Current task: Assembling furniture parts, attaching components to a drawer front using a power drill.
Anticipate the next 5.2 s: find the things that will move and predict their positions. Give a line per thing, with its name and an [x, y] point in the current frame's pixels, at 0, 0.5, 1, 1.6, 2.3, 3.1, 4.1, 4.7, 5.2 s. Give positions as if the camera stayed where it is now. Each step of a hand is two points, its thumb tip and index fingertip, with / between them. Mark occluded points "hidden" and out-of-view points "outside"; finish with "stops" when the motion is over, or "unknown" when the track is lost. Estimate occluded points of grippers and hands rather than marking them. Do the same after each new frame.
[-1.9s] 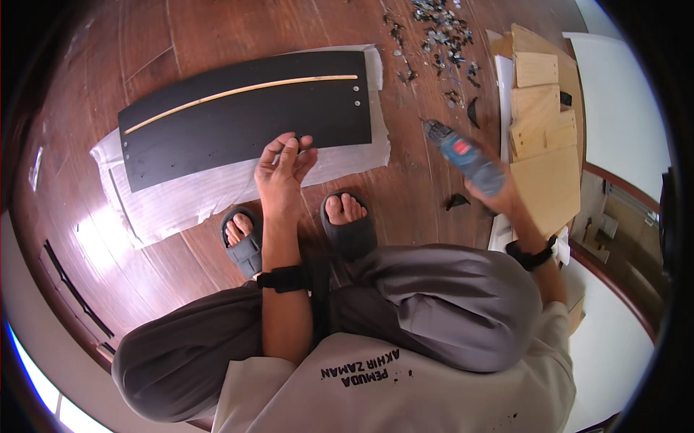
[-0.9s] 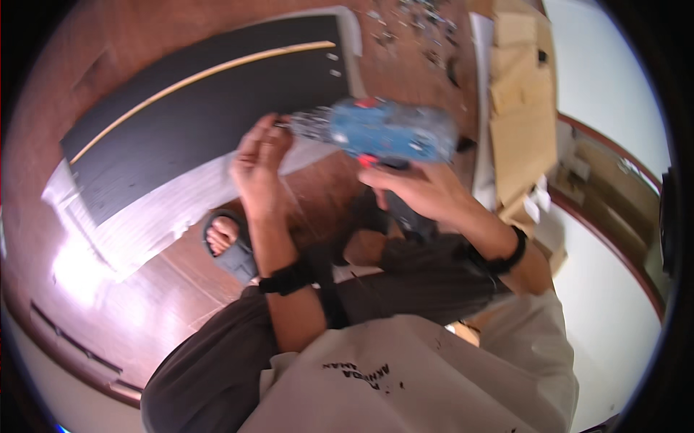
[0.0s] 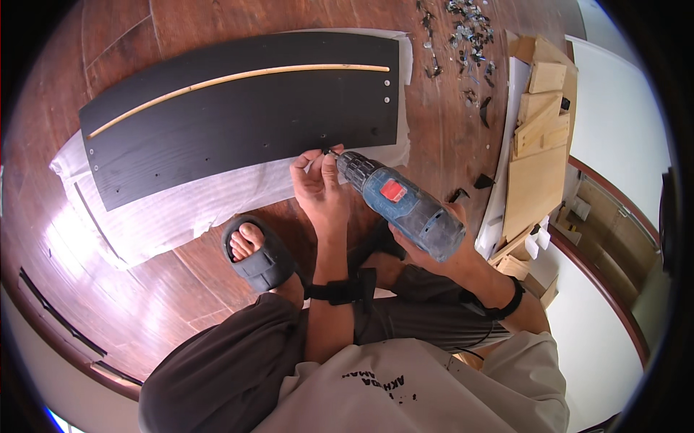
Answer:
blue cordless power drill: [403, 206] [415, 189] [401, 190] [393, 178] [394, 169] [377, 185] [432, 149] [422, 150] [422, 149]
left hand: [328, 157]/[320, 152] [333, 155]/[326, 148] [329, 148]/[322, 147] [329, 148]/[323, 149] [325, 149]/[326, 153] [321, 147]/[323, 151] [315, 150]/[311, 143] [320, 137]/[312, 135] [316, 134]/[311, 135]
right hand: [398, 229]/[397, 216] [403, 221]/[405, 206] [397, 220]/[394, 206] [391, 209]/[391, 196] [388, 211]/[400, 188] [388, 213]/[393, 185] [443, 164]/[450, 140] [430, 164]/[439, 142] [432, 165]/[437, 143]

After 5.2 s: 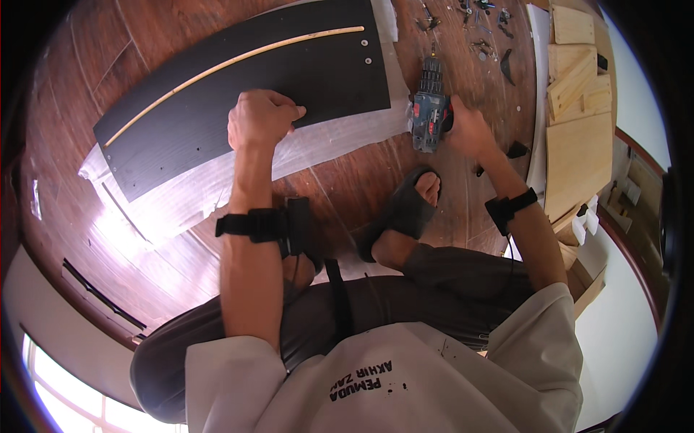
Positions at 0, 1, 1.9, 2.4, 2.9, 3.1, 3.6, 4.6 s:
small round black plastic fitting: hidden hidden [461, 3] [399, 21] [353, 55] [325, 63] [367, 69] [348, 86]
small metal screw: hidden hidden hidden hidden hidden [457, 10] [394, 56] [351, 89]
left hand: [298, 109]/[294, 111] [295, 123]/[274, 118] [275, 111]/[268, 113] [338, 45]/[332, 47] [337, 47]/[338, 50] [312, 61]/[311, 58] [364, 76]/[358, 67] [348, 97]/[346, 80]
right hand: [448, 130]/[451, 104] [443, 132]/[446, 106] [466, 6]/[469, 3] [402, 23]/[401, 21] [433, 6]/[432, 5] [460, 12]/[461, 8] [404, 62]/[405, 54] [449, 134]/[448, 92]

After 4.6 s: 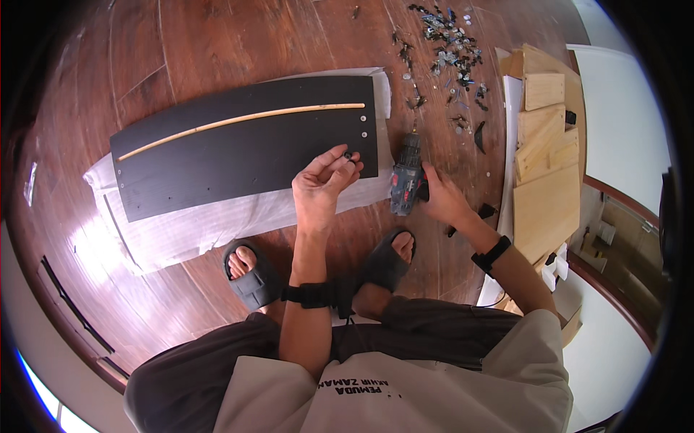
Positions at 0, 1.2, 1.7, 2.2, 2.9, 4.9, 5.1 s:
blue cordless power drill: [408, 182] [343, 219] [331, 212] [306, 215] [286, 209] [502, 153] [493, 156]
small round black plastic fitting: [348, 156] [276, 185] [267, 186] [256, 185] [255, 182] hidden hidden
small metal screw: [350, 158] [287, 188] [279, 186] [268, 184] [266, 180] hidden hidden
left hand: [347, 165]/[346, 150] [281, 191]/[275, 181] [275, 189]/[271, 182] [266, 190]/[262, 187] [260, 186]/[261, 182] [256, 176]/[256, 180] [251, 176]/[248, 187]
right hand: [425, 200]/[426, 163] [347, 237]/[347, 227] [338, 234]/[339, 219] [322, 230]/[324, 221] [313, 224]/[313, 208] [502, 175]/[504, 171] [492, 173]/[494, 164]

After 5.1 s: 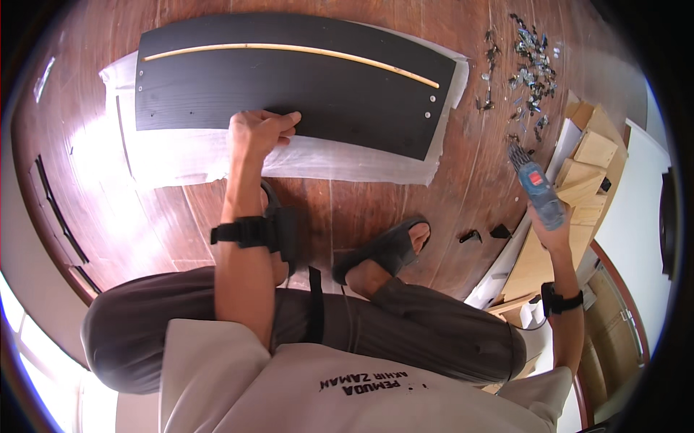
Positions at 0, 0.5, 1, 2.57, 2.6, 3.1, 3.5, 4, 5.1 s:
blue cordless power drill: [539, 192] [478, 181] [483, 180] [476, 187] [476, 187] [476, 187] [476, 187] [476, 187] [325, 204]
small round black plastic fitting: hidden hidden hidden [441, 118] [444, 118] [454, 134] [454, 141] [460, 68] [246, 136]
small metal screw: hidden hidden hidden [525, 100] [525, 100] [475, 136] [459, 141] hidden [250, 141]
left hand: [293, 113]/[284, 124] [290, 119]/[268, 126] [277, 119]/[251, 138] [443, 124]/[434, 111] [444, 125]/[436, 112] [453, 141]/[448, 132] [452, 149]/[454, 139] [448, 67]/[442, 50] [238, 145]/[247, 129]
right hand: [528, 204]/[532, 197] [481, 195]/[486, 169] [482, 185]/[483, 168] [522, 104]/[525, 98] [522, 105]/[524, 98] [479, 142]/[484, 133] [470, 155]/[471, 143] [488, 174]/[494, 137] [299, 223]/[298, 203]

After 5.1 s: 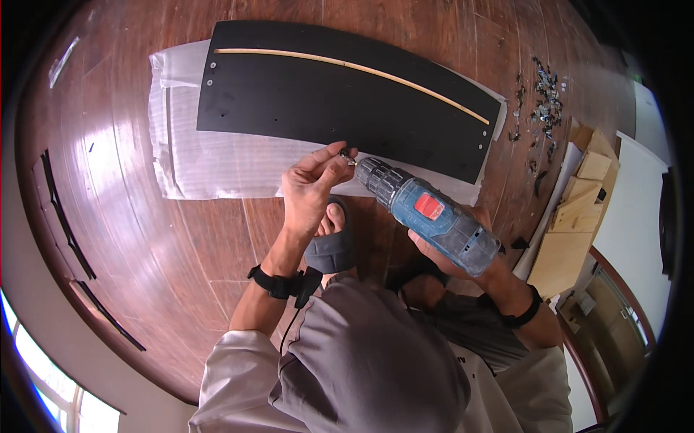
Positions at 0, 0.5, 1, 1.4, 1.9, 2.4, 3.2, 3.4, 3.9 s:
blue cordless power drill: [436, 219] [417, 209] [408, 198] [403, 178] [399, 180] [383, 180] [496, 206] [528, 217] [506, 208]
small round black plastic fitting: [345, 153] [342, 147] [341, 137] [338, 136] [336, 136] [337, 137] hidden hidden hidden
small metal screw: [349, 158] [345, 151] [344, 140] [341, 137] [339, 137] hidden hidden hidden hidden
left hand: [340, 161]/[342, 146] [337, 156]/[337, 141] [340, 144]/[324, 147] [335, 141]/[326, 142] [328, 140]/[327, 147] [328, 140]/[325, 147] [325, 136]/[325, 137] [328, 131]/[325, 133] [322, 132]/[312, 138]
right hand: [415, 236]/[419, 218] [404, 224]/[405, 209] [396, 217]/[398, 183] [392, 212]/[395, 185] [397, 207]/[401, 191] [390, 220]/[389, 159] [481, 239]/[487, 217] [511, 246]/[515, 234] [513, 212]/[523, 188]

